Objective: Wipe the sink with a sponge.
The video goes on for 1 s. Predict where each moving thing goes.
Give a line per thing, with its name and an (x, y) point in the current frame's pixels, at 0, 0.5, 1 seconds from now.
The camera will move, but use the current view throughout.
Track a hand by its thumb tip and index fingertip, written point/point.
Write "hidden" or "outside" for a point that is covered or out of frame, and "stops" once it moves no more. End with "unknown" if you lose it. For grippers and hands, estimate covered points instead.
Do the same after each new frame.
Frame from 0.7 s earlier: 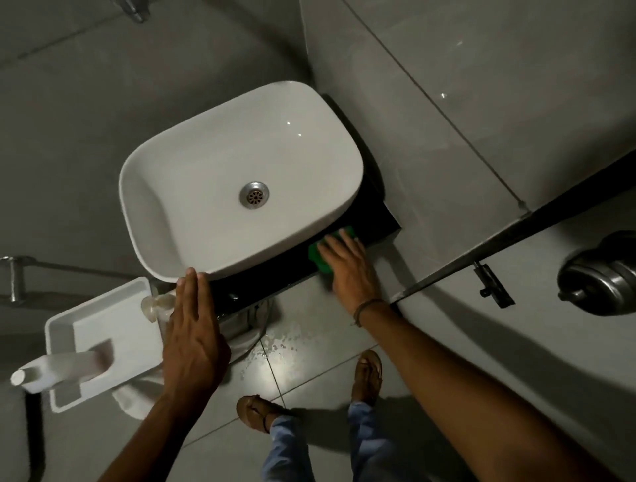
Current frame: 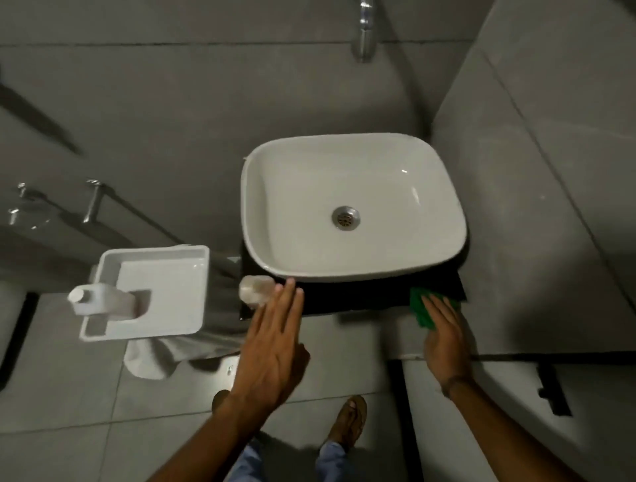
green sponge: (427, 306) (187, 362) (164, 286)
left hand: (301, 356)/(295, 290) (161, 390)/(149, 352) (142, 360)/(126, 322)
right hand: (443, 341)/(429, 300) (208, 371)/(189, 342) (172, 306)/(158, 281)

